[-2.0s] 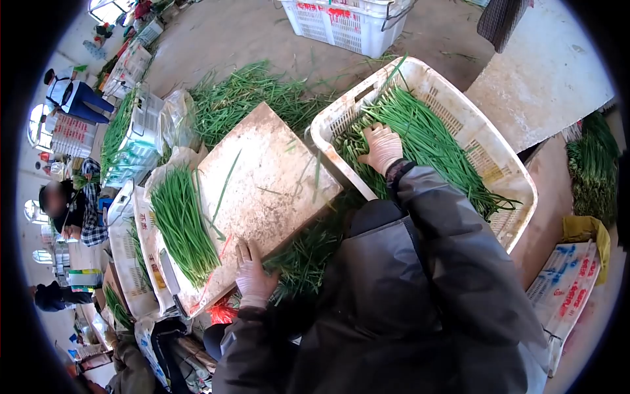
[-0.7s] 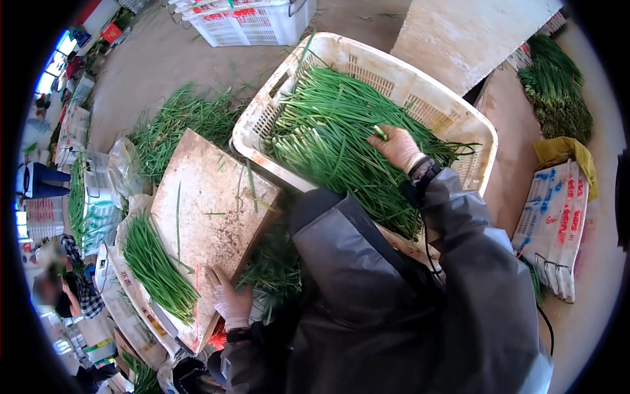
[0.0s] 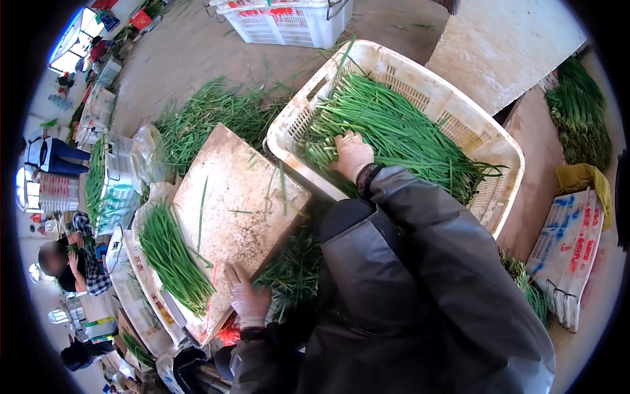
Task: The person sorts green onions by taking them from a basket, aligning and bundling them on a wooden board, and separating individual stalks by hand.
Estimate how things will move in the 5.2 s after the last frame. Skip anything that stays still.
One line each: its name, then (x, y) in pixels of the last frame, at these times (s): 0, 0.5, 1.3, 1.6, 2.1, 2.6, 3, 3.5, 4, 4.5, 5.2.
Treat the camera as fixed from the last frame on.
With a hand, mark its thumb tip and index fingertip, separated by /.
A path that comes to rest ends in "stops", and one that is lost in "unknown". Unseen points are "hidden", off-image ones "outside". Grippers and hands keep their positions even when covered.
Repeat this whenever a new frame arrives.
bunch of green onions: (379, 163) (386, 159) (375, 141) (377, 147) (379, 136) (386, 139) (381, 142) (382, 139) (373, 143) (379, 149) (388, 144)
right hand: (333, 165)/(341, 143) (337, 161)/(351, 127) (350, 156)/(355, 134) (349, 173)/(350, 142) (358, 153)/(356, 121) (356, 159)/(351, 143) (353, 159)/(349, 145) (361, 151)/(358, 136) (355, 147)/(353, 140) (364, 94)/(363, 88) (339, 58)/(349, 30)

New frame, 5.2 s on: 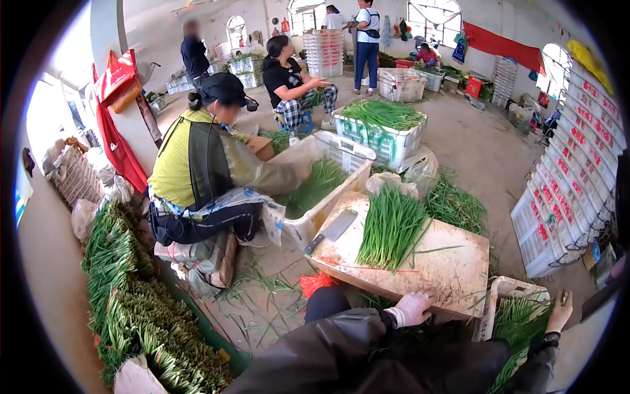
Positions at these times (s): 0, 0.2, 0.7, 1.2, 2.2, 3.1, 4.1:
bunch of green onions: (532, 333) (516, 330) (448, 325) (448, 294) (443, 320) (433, 285) (431, 281)
left hand: (428, 314)/(434, 297) (438, 314)/(435, 308) (428, 305)/(440, 326) (436, 323)/(447, 317) (429, 345)/(446, 333) (436, 300)/(441, 290) (438, 297)/(441, 291)
right hand: (560, 293)/(567, 289) (544, 286)/(548, 284) (411, 350)/(409, 347) (397, 368)/(395, 357) (474, 285)/(475, 277) (435, 325)/(436, 314) (445, 312)/(448, 310)

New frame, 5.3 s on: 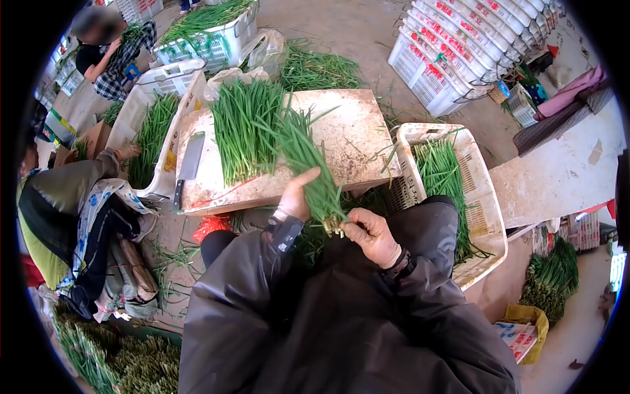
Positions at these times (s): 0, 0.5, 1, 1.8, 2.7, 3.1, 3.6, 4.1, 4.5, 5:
bunch of green onions: (310, 172) (296, 164) (305, 167) (295, 159) (334, 173) (338, 170) (336, 181) (324, 189) stops
left hand: (316, 168)/(323, 166) (307, 162)/(303, 152) (316, 169)/(315, 158) (304, 163)/(298, 147) (327, 179)/(333, 179) (313, 191)/(318, 193) (312, 193)/(338, 200) (320, 206)/(334, 208) (320, 210)/(333, 209) (319, 214)/(329, 210)
right hand: (344, 229)/(344, 228) (351, 265)/(354, 256) (334, 223)/(334, 211) (353, 231)/(350, 221) (336, 220)/(331, 213) (344, 209)/(341, 210) (344, 219)/(330, 224) (347, 217)/(337, 224) (345, 226)/(347, 222) (338, 234)/(341, 225)

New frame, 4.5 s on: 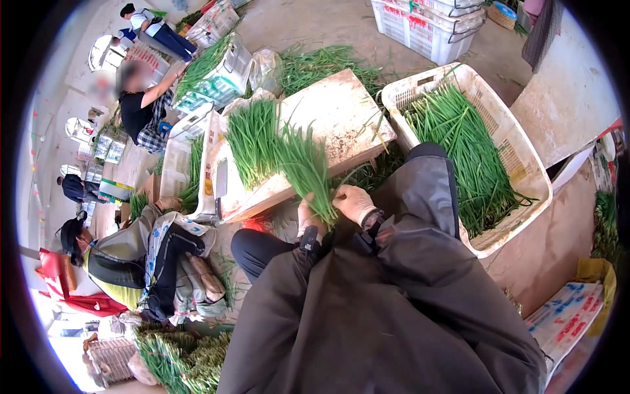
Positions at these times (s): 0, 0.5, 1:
right hand: (333, 200)/(338, 196) (327, 209)/(332, 200) (324, 209)/(328, 206)

